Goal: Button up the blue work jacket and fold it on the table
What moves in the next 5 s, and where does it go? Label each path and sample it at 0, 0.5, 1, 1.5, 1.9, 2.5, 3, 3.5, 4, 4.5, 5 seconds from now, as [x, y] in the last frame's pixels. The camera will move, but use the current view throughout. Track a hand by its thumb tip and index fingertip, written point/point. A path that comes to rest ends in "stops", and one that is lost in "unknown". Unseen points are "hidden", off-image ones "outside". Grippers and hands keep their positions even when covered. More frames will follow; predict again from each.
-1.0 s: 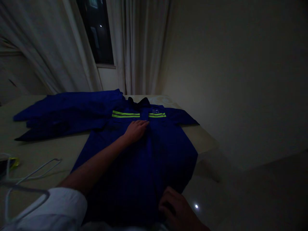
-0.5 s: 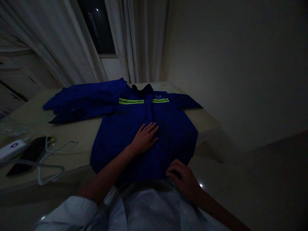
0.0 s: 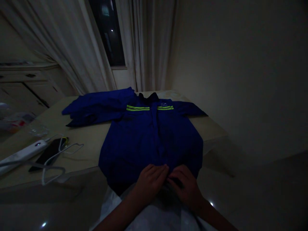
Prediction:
left hand: [164, 176]/[169, 168] [162, 175]/[169, 168] [162, 171]/[167, 164] [148, 164]/[156, 158] [159, 175]/[162, 174] [160, 175]/[163, 173] [159, 173]/[163, 171] [160, 174]/[162, 172] [159, 174]/[163, 171] [159, 174]/[161, 175] [161, 179]/[162, 179]
right hand: [170, 177]/[170, 178] [170, 177]/[167, 174] [171, 174]/[167, 175] [171, 177]/[167, 177] [170, 174]/[168, 172] [167, 177]/[165, 174] [167, 177]/[165, 174] [166, 177]/[163, 174] [165, 177]/[163, 174] [165, 177]/[163, 174] [164, 176]/[163, 177]

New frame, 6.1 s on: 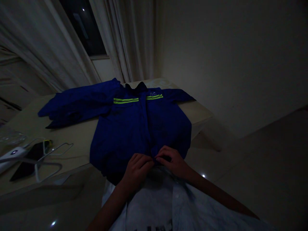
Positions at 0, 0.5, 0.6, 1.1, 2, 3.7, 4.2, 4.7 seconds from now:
blue work jacket with dark collar: [142, 125] [142, 125] [142, 125] [142, 125] [141, 125] [145, 127] [142, 127] [141, 118]
left hand: [151, 165]/[154, 164] [150, 170]/[155, 169] [150, 170]/[155, 169] [152, 169]/[157, 166] [151, 159]/[152, 172] unknown
right hand: [156, 159]/[156, 159] [155, 159]/[157, 160] [154, 159]/[156, 160] [155, 157]/[156, 158] [154, 157]/[155, 157] [142, 94]/[141, 95] [141, 95]/[142, 94] [140, 89]/[138, 85]

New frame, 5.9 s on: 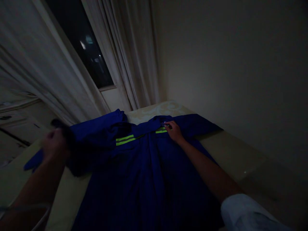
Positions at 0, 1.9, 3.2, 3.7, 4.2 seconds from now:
blue work jacket with dark collar: [149, 173] [146, 169] [136, 176] [137, 199] [118, 164]
left hand: [71, 125]/[77, 128] [93, 140]/[102, 143] outside/[84, 213] unknown
right hand: [165, 125]/[164, 125] [150, 141]/[142, 139] [182, 152]/[185, 143] [231, 222]/[217, 178] [191, 95]/[188, 92]

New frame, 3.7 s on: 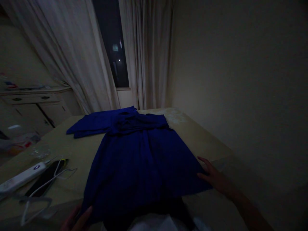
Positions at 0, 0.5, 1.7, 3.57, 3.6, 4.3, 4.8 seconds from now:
blue work jacket with dark collar: [144, 160] [141, 131] [180, 145] [173, 110] stops
blue work jacket with blue collar: [100, 119] [100, 119] [100, 119] [144, 150] [143, 150] [147, 126] [156, 150]
right hand: [198, 172]/[198, 158] [188, 102]/[187, 101] [156, 157]/[159, 144] [175, 124]/[168, 126] [174, 125]/[170, 126] [173, 111]/[170, 111] [202, 134]/[199, 137]

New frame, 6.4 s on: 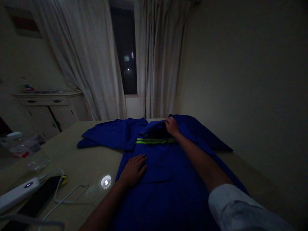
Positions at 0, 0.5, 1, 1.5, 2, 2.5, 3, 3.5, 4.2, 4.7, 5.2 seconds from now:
left hand: [146, 166]/[147, 158] [146, 165]/[147, 157] [146, 166]/[148, 158] [147, 166]/[148, 157] [145, 164]/[145, 156] [143, 166]/[143, 156] [169, 154]/[171, 147] [166, 159]/[166, 152] [166, 155]/[167, 149] [166, 156]/[166, 155] [167, 155]/[167, 157]

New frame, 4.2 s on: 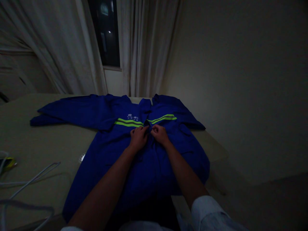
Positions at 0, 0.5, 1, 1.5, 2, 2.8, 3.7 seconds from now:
left hand: [147, 133]/[149, 127] [147, 133]/[148, 133] stops

